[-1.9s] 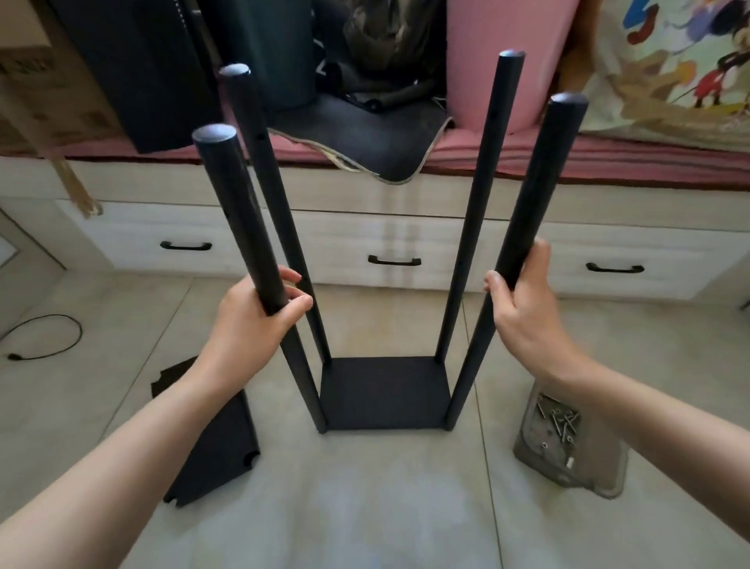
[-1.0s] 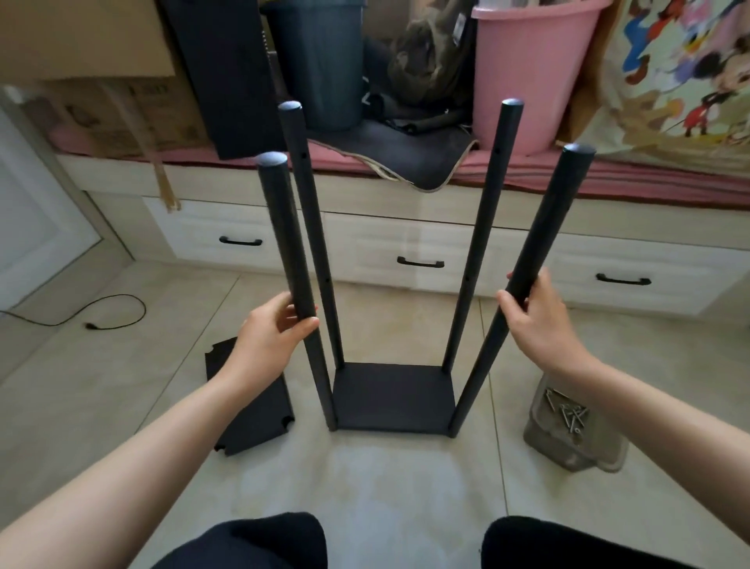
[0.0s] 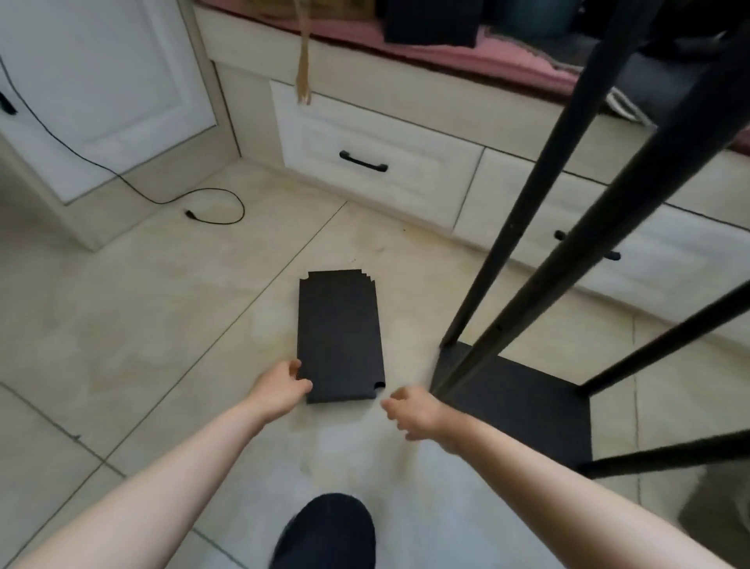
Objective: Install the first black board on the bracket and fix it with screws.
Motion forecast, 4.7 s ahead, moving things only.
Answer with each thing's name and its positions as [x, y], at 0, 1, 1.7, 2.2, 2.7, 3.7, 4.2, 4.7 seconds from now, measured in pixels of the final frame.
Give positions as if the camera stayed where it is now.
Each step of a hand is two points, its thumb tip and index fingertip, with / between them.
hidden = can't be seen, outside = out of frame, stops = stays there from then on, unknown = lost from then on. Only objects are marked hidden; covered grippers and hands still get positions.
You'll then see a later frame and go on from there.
black notched shelf board: [340, 334] [334, 324] [365, 213] outside outside outside outside outside
left hand: [308, 382]/[296, 363] [310, 350]/[311, 353] [79, 94]/[206, 159] unknown
right hand: [386, 398]/[393, 413] [362, 346]/[368, 347] [685, 255]/[622, 252] unknown

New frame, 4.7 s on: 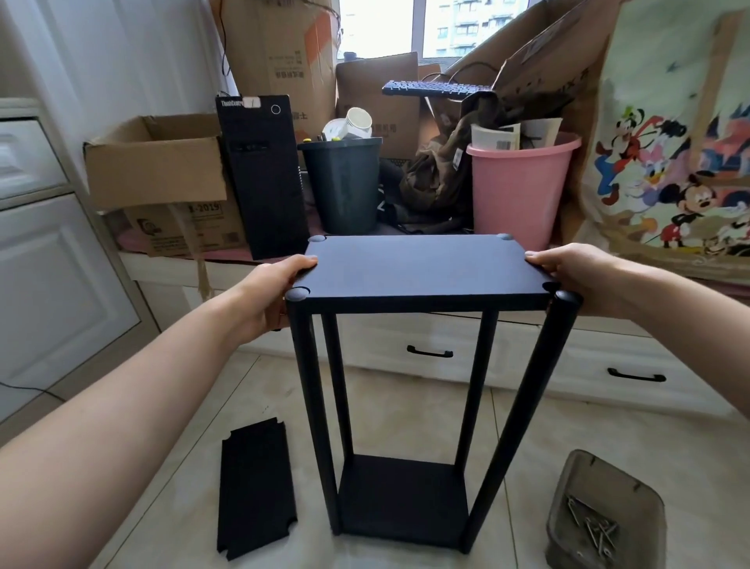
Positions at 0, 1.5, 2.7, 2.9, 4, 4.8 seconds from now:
black four-post rack frame: [403, 500] [403, 500] [403, 500] [403, 500] [403, 500] [402, 481]
black notched shelf board: [420, 270] [418, 331] [413, 375] [413, 382] [408, 409] [408, 395]
left hand: [317, 256]/[322, 273] [328, 317]/[333, 331] [329, 363]/[331, 370] [331, 371]/[332, 377] [331, 399]/[337, 407] [338, 410]/[348, 418]
right hand: [521, 261]/[518, 274] [517, 321]/[520, 337] [501, 369]/[500, 382] [501, 377]/[497, 389] [488, 405]/[488, 418] [523, 420]/[514, 416]

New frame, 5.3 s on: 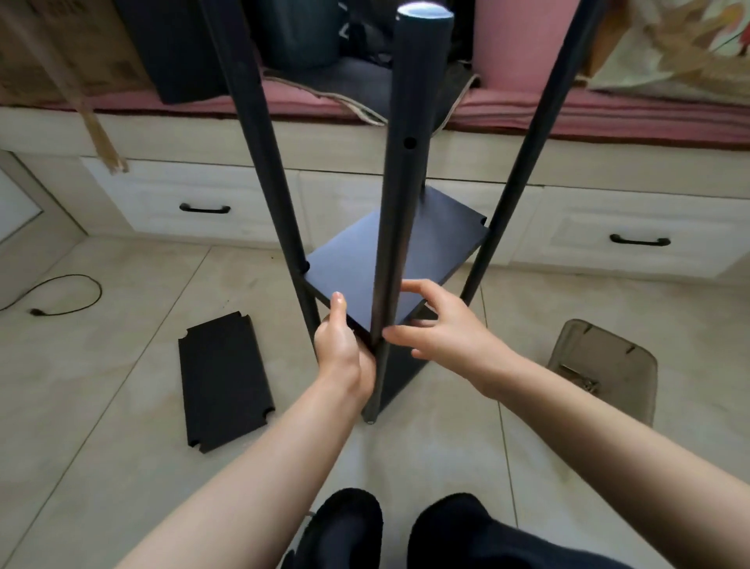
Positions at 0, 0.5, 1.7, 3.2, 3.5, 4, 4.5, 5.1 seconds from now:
black four-post rack frame: [393, 370] [390, 378] [406, 377] [398, 379] [391, 380] [391, 391] [391, 388] [390, 375]
left hand: [339, 294]/[360, 296] [384, 300]/[393, 295] [392, 316]/[395, 300] [396, 311]/[394, 300] [392, 313]/[394, 301] [390, 311]/[394, 303] [385, 314]/[386, 304] [387, 315]/[385, 302]
right hand: [378, 327]/[387, 280] [405, 335]/[399, 321] [500, 250]/[497, 202] [482, 243]/[487, 200] [472, 236]/[483, 209] [423, 343]/[420, 302] [428, 328]/[423, 303] [546, 409]/[564, 399]

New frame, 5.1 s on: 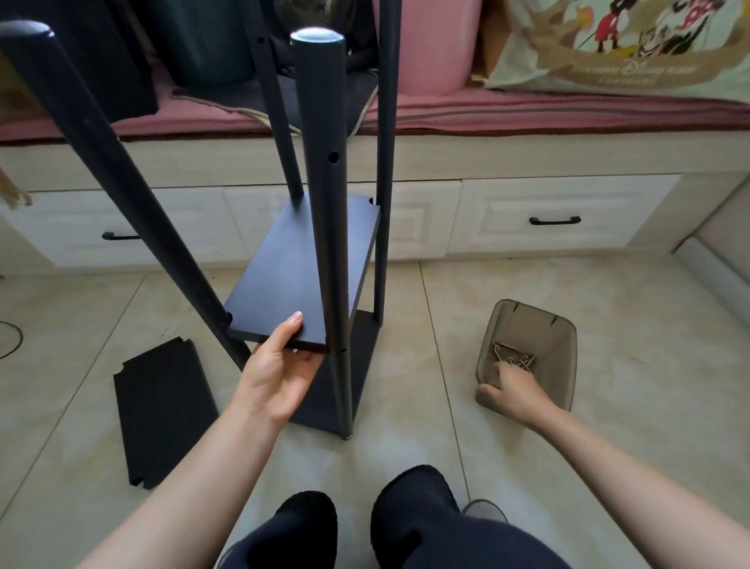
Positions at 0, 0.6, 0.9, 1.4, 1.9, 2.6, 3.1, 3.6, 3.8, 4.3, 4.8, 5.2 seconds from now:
translucent plastic screw container: [527, 358] [500, 377] [463, 389] [452, 408] stops
silver screw: hidden hidden hidden hidden hidden hidden [396, 365] [355, 357] [353, 368] [350, 370] stops
right hand: [480, 387]/[497, 374] [468, 417]/[460, 409] [437, 441]/[425, 431] [444, 408]/[442, 408] [448, 399]/[445, 394] [448, 405]/[440, 392] [405, 358]/[402, 360] [361, 365]/[361, 360] [360, 382]/[361, 377] [353, 388]/[355, 379] [353, 383]/[352, 375] [353, 381]/[353, 375]

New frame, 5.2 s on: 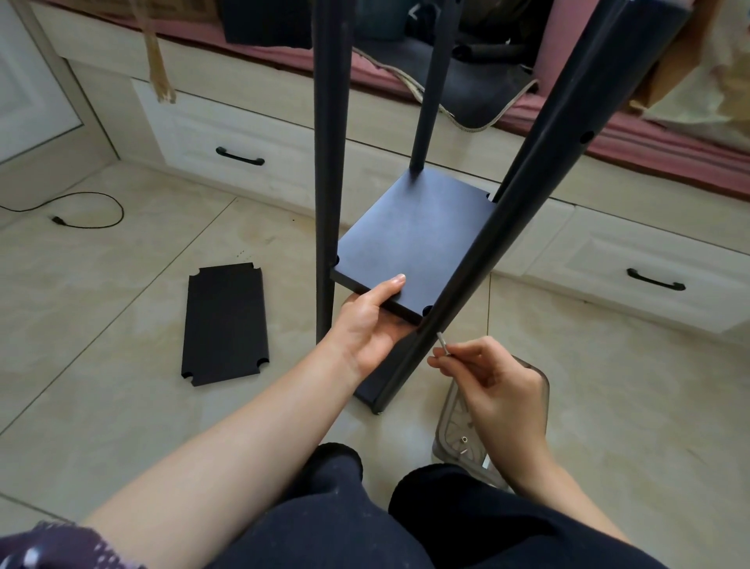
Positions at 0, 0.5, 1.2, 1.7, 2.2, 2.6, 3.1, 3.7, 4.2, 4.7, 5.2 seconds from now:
left hand: [406, 281]/[406, 271] [407, 280]/[409, 272] [406, 281]/[405, 273] [404, 281]/[404, 273] [404, 280]/[404, 273] [403, 277]/[403, 269] [402, 267]/[409, 261] [408, 287]/[411, 276] [401, 278]/[406, 272] [371, 258]/[383, 252] [380, 267]/[389, 253]
right hand: [442, 361]/[447, 355] [442, 358]/[447, 353] [435, 347]/[451, 345] [428, 335]/[448, 305] [424, 339]/[435, 305] [420, 339]/[423, 312] [423, 337]/[428, 303] [431, 343]/[438, 277] [424, 340]/[426, 278] [425, 344]/[429, 284] [426, 346]/[427, 283]

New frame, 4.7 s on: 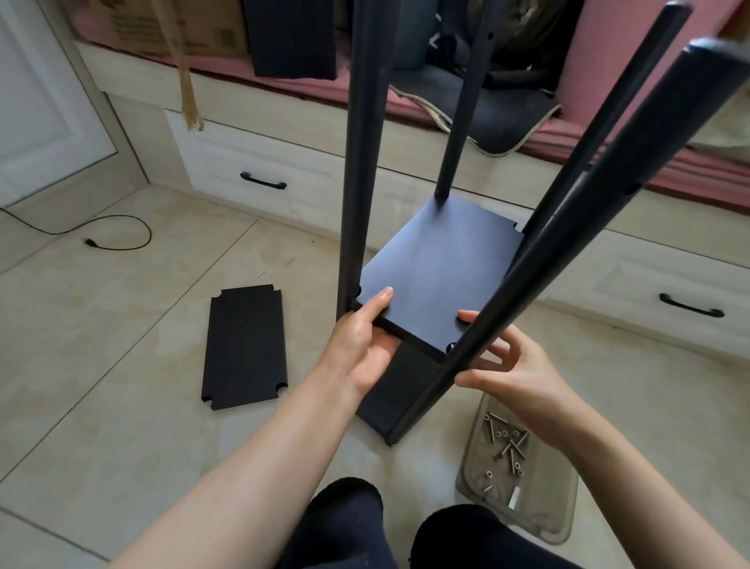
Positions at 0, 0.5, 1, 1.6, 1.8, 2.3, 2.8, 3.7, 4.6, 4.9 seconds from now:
left hand: [395, 289]/[408, 283] [404, 299]/[414, 284] [401, 290]/[412, 281] [400, 296]/[410, 283] [398, 296]/[405, 283] [398, 298]/[402, 284] [397, 298]/[400, 284] [424, 327]/[437, 324] [452, 375]/[461, 325] [449, 377]/[477, 324]
right hand: [453, 382]/[456, 318] [455, 385]/[454, 316] [452, 382]/[455, 313] [455, 379]/[467, 312] [458, 379]/[462, 323] [454, 392]/[460, 345] [454, 388]/[462, 335] [446, 382]/[451, 327] [471, 326]/[472, 317] [453, 316]/[435, 321]

